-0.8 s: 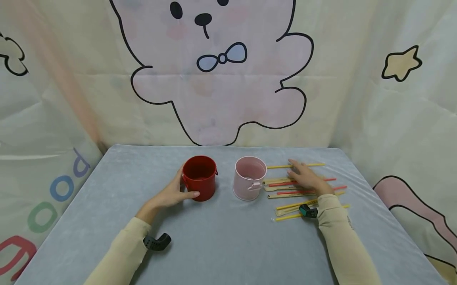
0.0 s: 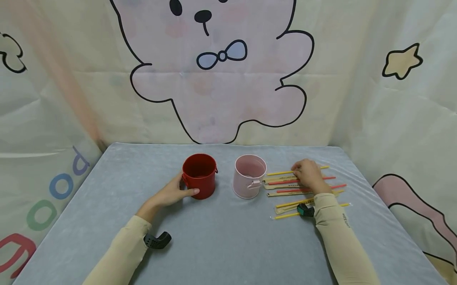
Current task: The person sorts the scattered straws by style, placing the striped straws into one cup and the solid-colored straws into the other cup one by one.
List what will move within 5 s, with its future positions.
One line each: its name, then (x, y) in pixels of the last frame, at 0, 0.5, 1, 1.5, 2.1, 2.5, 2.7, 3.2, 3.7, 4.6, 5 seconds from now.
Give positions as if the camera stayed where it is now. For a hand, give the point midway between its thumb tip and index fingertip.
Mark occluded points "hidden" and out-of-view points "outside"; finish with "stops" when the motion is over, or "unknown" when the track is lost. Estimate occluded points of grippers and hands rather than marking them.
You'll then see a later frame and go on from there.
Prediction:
yellow straw: (298, 171) (300, 174) (301, 168) (301, 151) (308, 122) (288, 120) (272, 119) (226, 135) (213, 144) stops
right hand: (297, 172) (296, 174) (298, 168) (302, 150) (308, 128) (288, 121) (269, 122) (228, 136) (212, 149) (222, 139) (256, 133)

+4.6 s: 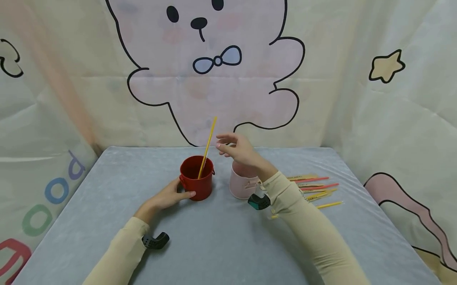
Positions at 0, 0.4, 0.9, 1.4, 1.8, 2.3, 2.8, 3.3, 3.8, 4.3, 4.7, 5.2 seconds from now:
red straw: (297, 181) (297, 181) (297, 181) (297, 181) (297, 181) (297, 181) (296, 180) (297, 182) (300, 175) (299, 163) (298, 142) (299, 132)
right hand: (218, 141) (251, 134) (288, 151) (294, 168) (299, 179) (301, 183) (302, 183) (302, 185) (304, 177) (301, 165) (301, 152) (300, 141)

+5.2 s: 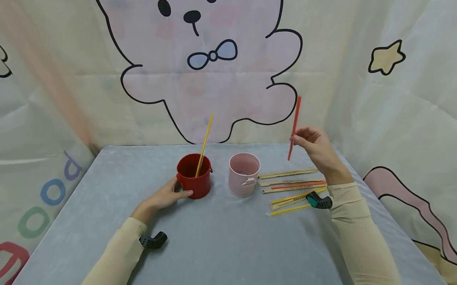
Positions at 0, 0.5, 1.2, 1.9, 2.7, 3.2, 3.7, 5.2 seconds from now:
red straw: (294, 129) (286, 116) (253, 118) (227, 128) (212, 139) (210, 142) (206, 143) (200, 144)
right hand: (298, 137) (283, 127) (249, 127) (229, 130) (210, 146) (208, 148) (206, 147) (251, 143)

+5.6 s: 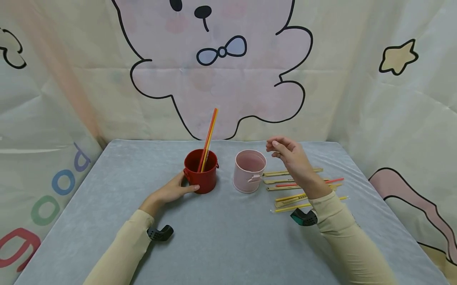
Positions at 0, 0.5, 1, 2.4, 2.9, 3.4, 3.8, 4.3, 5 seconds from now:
red straw: (298, 184) (298, 184) (298, 184) (298, 184) (298, 184) (311, 182) (310, 183) (311, 183) (315, 173)
right hand: (274, 142) (287, 149) (297, 147) (304, 174) (306, 180) (308, 184) (308, 186) (308, 186) (309, 175)

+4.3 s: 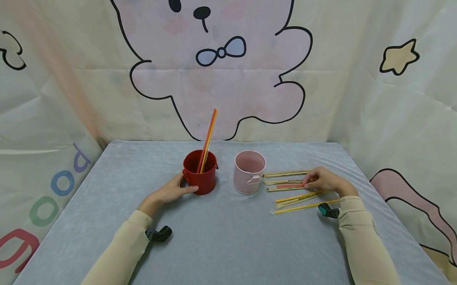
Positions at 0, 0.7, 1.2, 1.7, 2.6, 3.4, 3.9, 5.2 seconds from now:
red straw: (309, 184) (311, 174) (309, 168) (311, 163) (315, 131) (301, 115) (284, 110) (219, 135)
right hand: (308, 187) (309, 176) (309, 169) (311, 162) (318, 134) (303, 119) (285, 112) (221, 134)

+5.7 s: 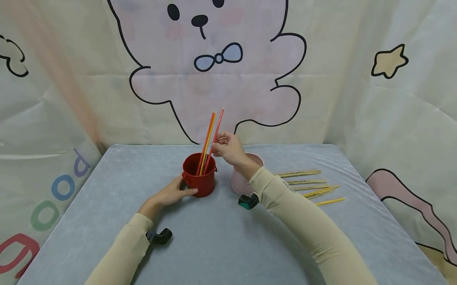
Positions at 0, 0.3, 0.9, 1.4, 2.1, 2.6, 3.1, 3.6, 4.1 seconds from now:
right hand: (215, 143) (215, 141) (223, 135) (229, 136) (240, 140) (262, 146) (281, 159) (292, 175) (300, 186)

